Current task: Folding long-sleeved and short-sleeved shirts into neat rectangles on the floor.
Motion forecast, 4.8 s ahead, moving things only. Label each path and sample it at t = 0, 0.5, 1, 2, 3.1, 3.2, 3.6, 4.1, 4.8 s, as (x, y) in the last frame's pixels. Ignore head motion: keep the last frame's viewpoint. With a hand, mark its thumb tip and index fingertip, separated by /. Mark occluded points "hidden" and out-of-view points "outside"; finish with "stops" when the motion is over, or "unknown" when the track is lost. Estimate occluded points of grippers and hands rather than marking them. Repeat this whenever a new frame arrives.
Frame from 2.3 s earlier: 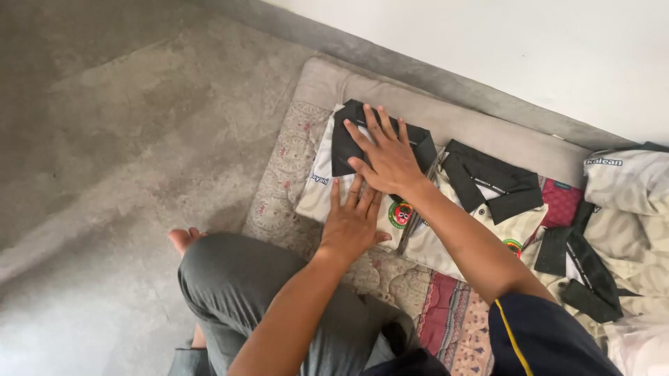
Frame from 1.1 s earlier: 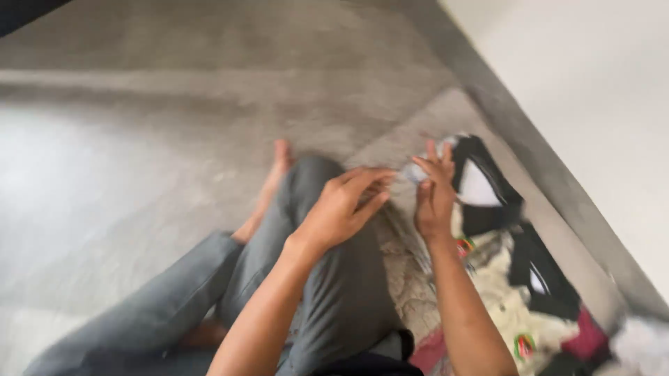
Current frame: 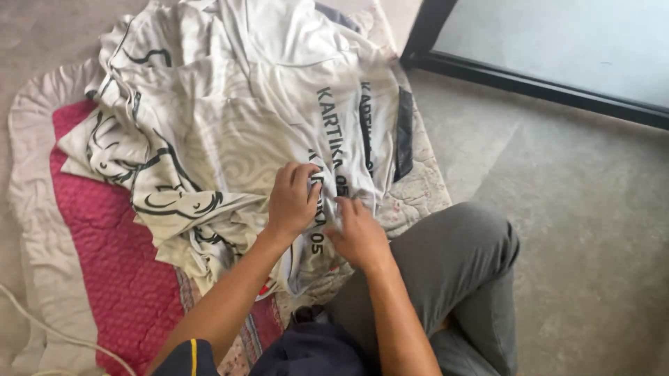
white long-sleeved shirt with black collar and print: (267, 225) (263, 210) (268, 204) (261, 207) (283, 199) (286, 200) (286, 200) (277, 189) (536, 164)
left hand: (321, 185)/(318, 172) (290, 208)/(269, 186) (278, 269)/(268, 237) (305, 221)/(303, 213) (261, 202)/(258, 187) (259, 193)/(260, 184) (252, 188)/(242, 180) (216, 217)/(214, 207) (421, 131)/(442, 131)
right hand: (329, 235)/(337, 199) (335, 202)/(339, 184) (351, 186)/(363, 165) (304, 247)/(312, 191) (324, 209)/(331, 219) (336, 223)/(332, 225) (352, 227)/(340, 231) (376, 183)/(373, 164) outside

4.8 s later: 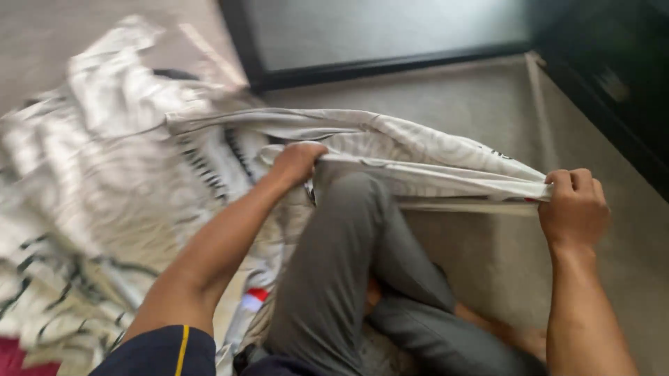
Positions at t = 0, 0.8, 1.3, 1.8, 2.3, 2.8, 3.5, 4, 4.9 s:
white long-sleeved shirt with black collar and print: (397, 162) (551, 268) (549, 257) (571, 226) (580, 246) (593, 254) (609, 259) (607, 253) (554, 235)
left hand: (306, 164)/(324, 158) (445, 231)/(451, 208) (515, 228)/(537, 206) (527, 220)/(542, 182) (453, 228)/(468, 219) (460, 227)/(459, 231) (474, 208)/(478, 200) (469, 190)/(470, 186) (449, 188)/(446, 169)
right hand: (561, 189)/(553, 180) outside/(639, 373) (594, 314)/(618, 301) (610, 307)/(644, 299) (629, 352)/(641, 345) outside/(613, 368) outside outside (634, 374)/(643, 368)

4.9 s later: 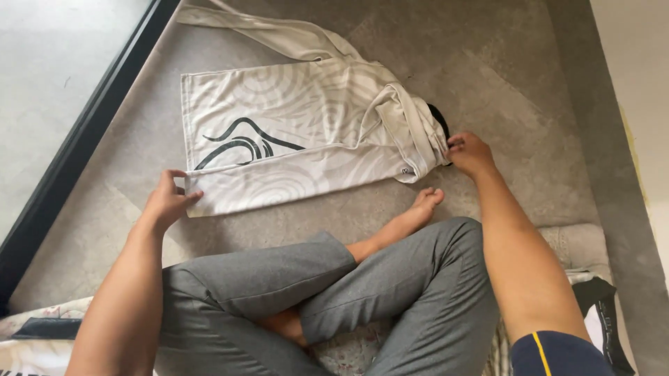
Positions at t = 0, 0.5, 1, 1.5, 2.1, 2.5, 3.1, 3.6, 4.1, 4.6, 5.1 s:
white long-sleeved shirt with black collar and print: (311, 131) (310, 136) (312, 139) (308, 140) (305, 140) (313, 142) (320, 142) (311, 139) (310, 135) (320, 137) (320, 139)
left hand: (200, 194)/(183, 178) (196, 210)/(183, 173) (196, 214)/(177, 184) (216, 203)/(204, 186) (233, 213)/(222, 190) (227, 203)/(218, 186) (206, 183)/(201, 183) (210, 181)/(207, 179) (197, 164)/(195, 163) (215, 197)/(183, 194) (197, 228)/(192, 214)
right hand: (450, 156)/(451, 144) (440, 170)/(445, 161) (451, 167)/(449, 167) (434, 166)/(441, 166) (392, 182)/(391, 185) (433, 150)/(432, 136) (457, 169)/(461, 166) (428, 145)/(436, 144) (440, 139)/(438, 140) (456, 169)/(462, 165) (472, 171)/(466, 164)

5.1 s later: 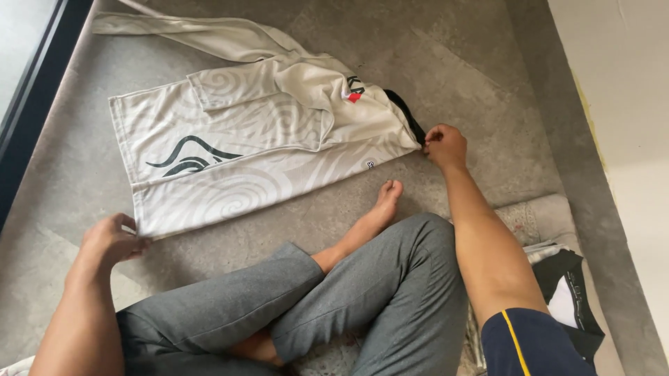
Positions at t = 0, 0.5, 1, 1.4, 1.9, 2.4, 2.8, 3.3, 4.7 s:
left hand: (145, 249)/(138, 234) (154, 236)/(149, 234) (155, 218)/(127, 207) (150, 199)/(138, 191) (150, 198)/(146, 193) (139, 194)/(126, 180) (163, 188)/(157, 177) (182, 198)/(154, 163) (385, 115)/(382, 101)
right hand: (434, 147)/(426, 140) (417, 147)/(420, 147) (421, 139)/(423, 140) (420, 154)/(416, 144) (430, 146)/(424, 137) (438, 144)/(432, 141) (400, 128)/(402, 112) (395, 133)/(398, 122) (409, 140)/(412, 128)

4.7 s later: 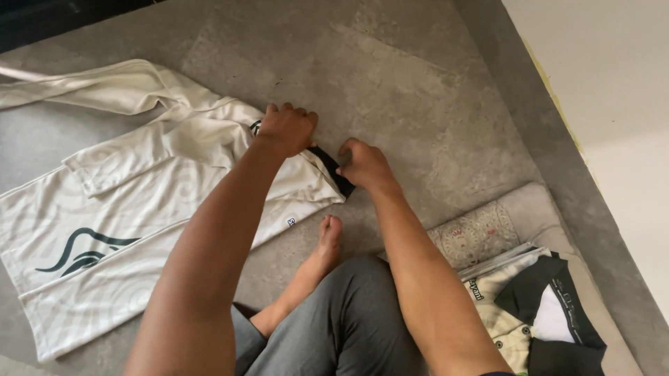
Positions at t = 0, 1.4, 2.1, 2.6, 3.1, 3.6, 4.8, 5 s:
white long-sleeved shirt with black collar and print: (172, 198) (179, 195) (171, 198) (169, 201) (163, 203) (179, 206) (148, 228) (139, 230)
left hand: (312, 142)/(307, 124) (308, 104)/(302, 78) (311, 105)/(303, 83) (308, 160)/(303, 154) (315, 222)/(305, 211) (76, 331)/(35, 313) (35, 332)/(32, 325) (17, 334)/(18, 326)
right hand: (338, 173)/(342, 154) (352, 182)/(358, 170) (348, 183)/(354, 170) (352, 183)/(359, 170) (354, 186)/(358, 176) (354, 194)/(353, 176) (231, 229)/(224, 216) (223, 207)/(233, 201)

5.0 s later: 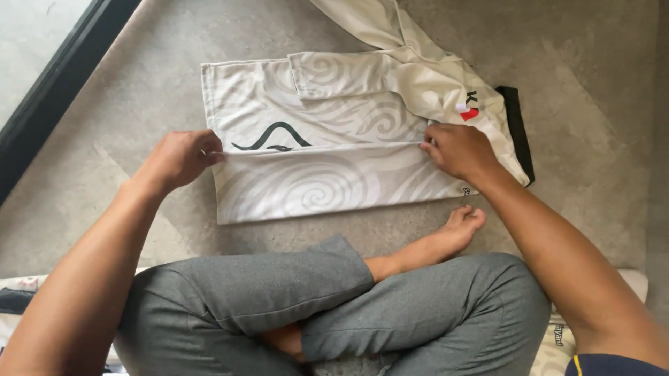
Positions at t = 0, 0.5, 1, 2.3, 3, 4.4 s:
white long-sleeved shirt with black collar and print: (355, 127) (358, 122) (359, 131) (419, 128) (402, 135) (380, 135)
left hand: (219, 158)/(218, 152) (222, 152)/(213, 143) (245, 207)/(237, 195) (462, 76)/(462, 74) (300, 198)/(317, 183) (308, 215)/(309, 199)
right hand: (426, 145)/(432, 145) (433, 152)/(436, 133) (441, 169)/(435, 164) (491, 189)/(510, 157) (487, 196)/(508, 169) (512, 187)/(509, 178)

